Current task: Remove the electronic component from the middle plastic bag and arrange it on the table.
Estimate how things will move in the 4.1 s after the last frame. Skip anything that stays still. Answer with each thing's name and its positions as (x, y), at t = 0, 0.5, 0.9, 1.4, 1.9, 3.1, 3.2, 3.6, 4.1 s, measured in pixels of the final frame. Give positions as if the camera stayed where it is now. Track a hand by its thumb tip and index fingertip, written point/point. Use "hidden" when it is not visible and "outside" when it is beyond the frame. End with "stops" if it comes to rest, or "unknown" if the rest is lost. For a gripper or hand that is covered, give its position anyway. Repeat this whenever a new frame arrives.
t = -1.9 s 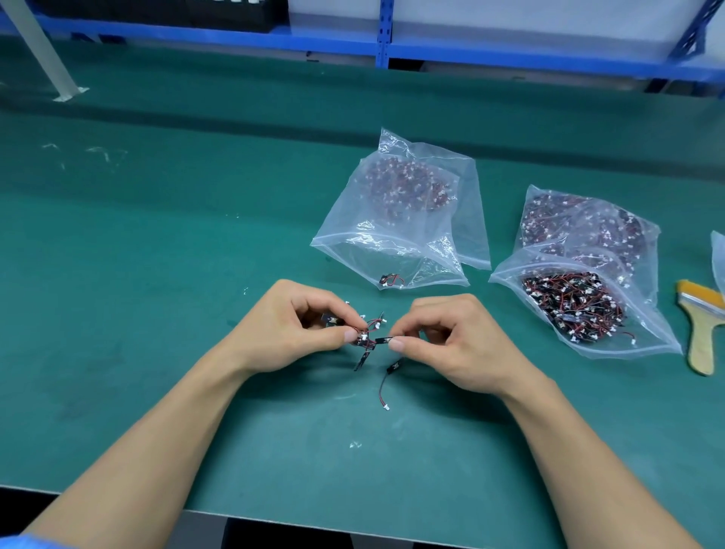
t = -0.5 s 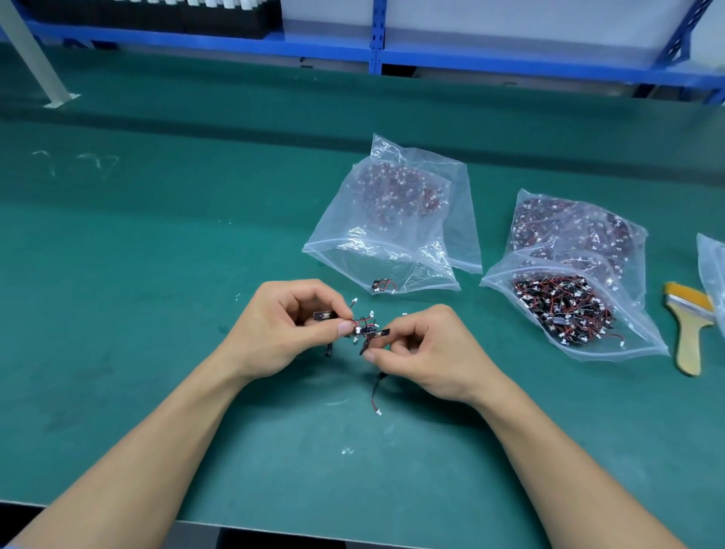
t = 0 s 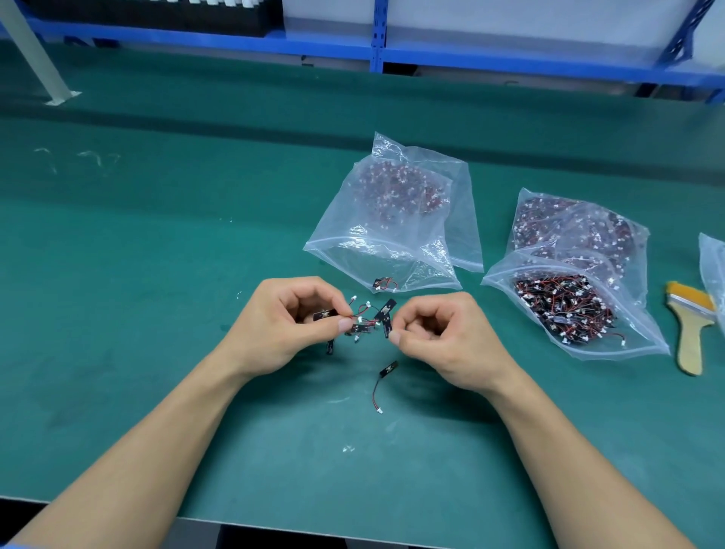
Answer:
small black wired component: (387, 369) (387, 369) (387, 369) (387, 369) (355, 372) stops
small black wired component: hidden hidden (419, 369) hidden hidden (411, 389) (421, 395) stops
small black wired component: hidden (421, 319) (424, 338) stops
bunch of black components with red wires: (349, 324) (342, 325) (341, 323) (341, 322) (341, 323) (346, 329) (349, 331) (363, 320) (363, 320)
left hand: (351, 320)/(347, 316) (346, 317)/(342, 313) (341, 311)/(337, 307) (338, 307)/(334, 303) (339, 310)/(334, 306) (346, 310)/(345, 309) (352, 304)/(351, 303) (382, 286)/(384, 236) (389, 290)/(385, 265)
right hand: (393, 332)/(401, 343) (427, 330)/(434, 340) (426, 351)/(447, 366) (402, 373)/(401, 354) (361, 367)/(363, 355) (424, 397)/(424, 390) (421, 401)/(413, 382) (408, 359)/(407, 348) (410, 339)/(412, 343)

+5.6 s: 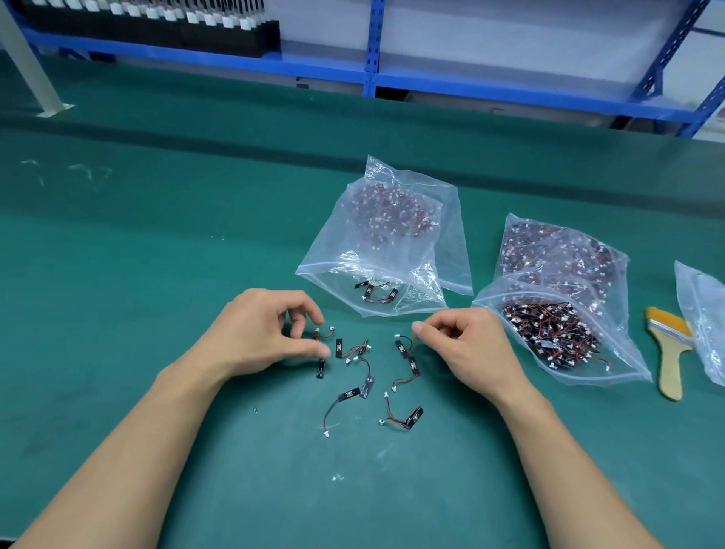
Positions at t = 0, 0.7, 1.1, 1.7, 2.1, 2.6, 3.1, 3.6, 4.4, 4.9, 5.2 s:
small black wired component: (349, 394) (351, 393) (337, 382) (339, 383) (335, 381) stops
small black wired component: (413, 418) (413, 418) (413, 421) (402, 411) stops
left hand: (329, 353)/(320, 324) (354, 391)/(349, 367) (344, 397)/(339, 380) (375, 400)/(375, 385) (370, 398)/(363, 386) (369, 400)/(365, 393) (316, 302)/(305, 310) (320, 305)/(308, 315) stops
right hand: (414, 324)/(422, 343) (409, 387)/(409, 381) (408, 432)/(408, 412) (413, 408)/(402, 407) (416, 396)/(415, 397) (432, 377)/(445, 393) (427, 319)/(433, 347) (427, 316)/(432, 342) (414, 353)/(421, 353) (407, 355)/(418, 355) (414, 353)/(421, 354)

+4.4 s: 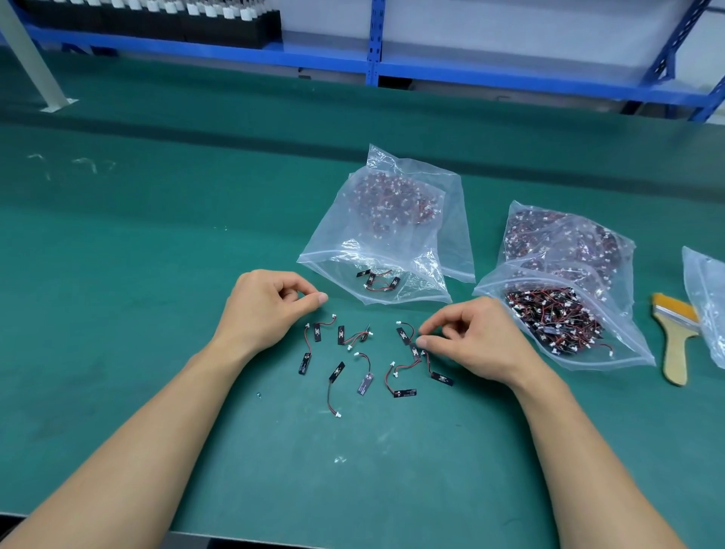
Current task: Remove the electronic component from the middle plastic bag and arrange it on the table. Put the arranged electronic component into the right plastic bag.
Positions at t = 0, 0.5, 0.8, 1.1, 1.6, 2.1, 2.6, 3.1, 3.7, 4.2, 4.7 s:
small black wired component: (416, 352) (418, 353) (421, 350) (426, 342) (428, 334) stops
left hand: (324, 294)/(313, 300) (324, 295)/(314, 302) (326, 294)/(316, 301) (325, 295)/(315, 301) (324, 295)/(314, 301) (324, 295)/(314, 304) (325, 295)/(314, 302) (325, 295)/(315, 302) (317, 290)/(325, 290) (342, 365)/(348, 299) (377, 406)/(383, 305)
right hand: (416, 340)/(424, 339) (410, 342)/(420, 342) (416, 340)/(423, 341) (427, 331)/(428, 335) (416, 338)/(427, 334) (437, 331)/(427, 331) (431, 315)/(430, 324) (433, 308)/(433, 320) (430, 305)/(432, 318) (433, 299)/(434, 309) (433, 298)/(434, 308)

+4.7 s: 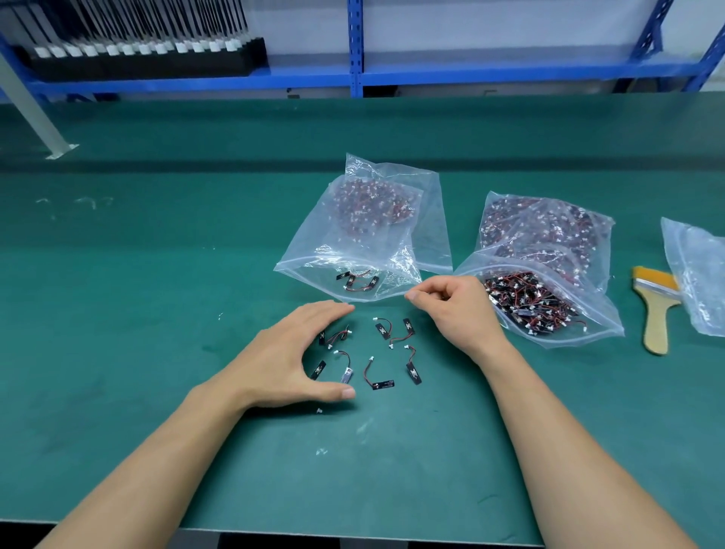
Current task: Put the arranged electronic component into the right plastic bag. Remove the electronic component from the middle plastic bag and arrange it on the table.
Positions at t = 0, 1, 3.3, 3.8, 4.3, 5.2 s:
bunch of black components with red wires: (332, 338) (383, 353) (351, 333) hidden hidden hidden
left hand: (354, 399)/(356, 303) (403, 406)/(416, 330) (340, 350)/(343, 342) (524, 306)/(537, 308) (412, 282)/(409, 291) (364, 274)/(359, 277)

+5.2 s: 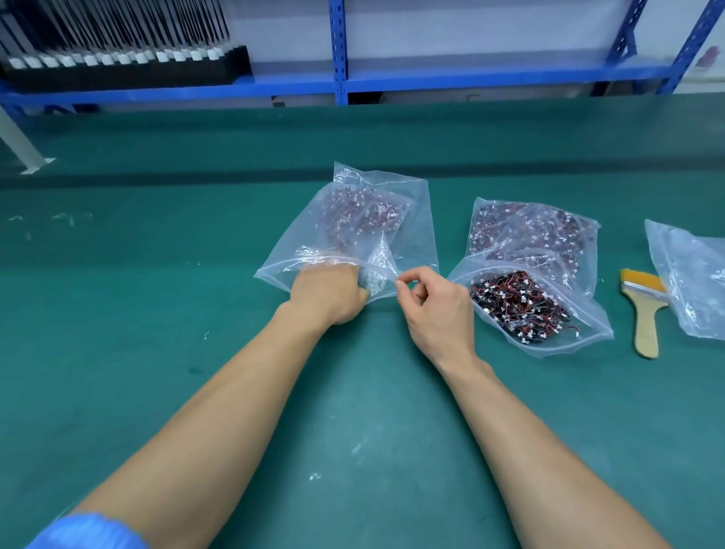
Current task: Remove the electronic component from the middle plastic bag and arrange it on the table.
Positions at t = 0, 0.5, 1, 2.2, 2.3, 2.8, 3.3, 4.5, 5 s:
small black wired component: hidden hidden hidden hidden hidden (308, 337) (331, 351) stops
small black wired component: hidden hidden hidden hidden hidden hidden hidden (354, 308) (388, 344)
left hand: (354, 286)/(348, 289) (347, 289)/(346, 292) (336, 290)/(351, 277) (319, 291)/(324, 297) (322, 295)/(332, 299) (344, 341)/(346, 327) (327, 286)/(324, 295) (360, 318)/(367, 301) (332, 291)/(334, 291)

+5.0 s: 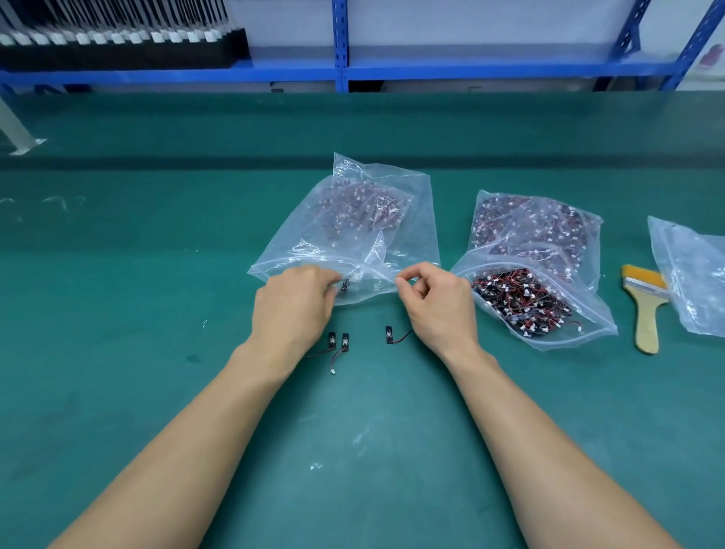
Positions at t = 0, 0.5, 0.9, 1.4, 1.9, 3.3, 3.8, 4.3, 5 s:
small purple wired component: (344, 285) (353, 284) (374, 339) stops
left hand: (333, 280)/(334, 280) (344, 286)/(352, 282) (351, 307)/(351, 307) (316, 332)/(318, 321) (299, 337)/(314, 343) (339, 250)/(332, 257) (341, 253)/(331, 255) (340, 243)/(340, 253) (330, 281)/(340, 278)

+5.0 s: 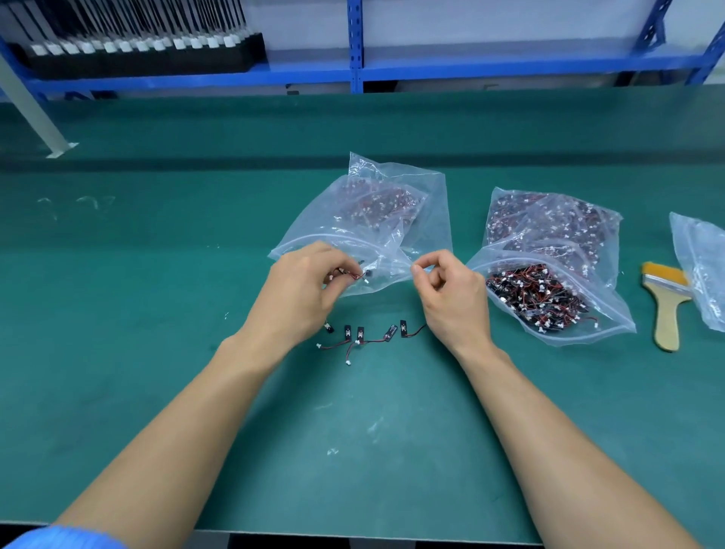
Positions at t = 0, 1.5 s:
clear zip bag partly filled with components: (366, 224) (349, 236)
small cluster of wired components: (349, 274) (345, 412)
left hand: (346, 276)/(357, 274) (336, 391)/(336, 379)
right hand: (417, 265)/(417, 273) (357, 371)/(355, 370)

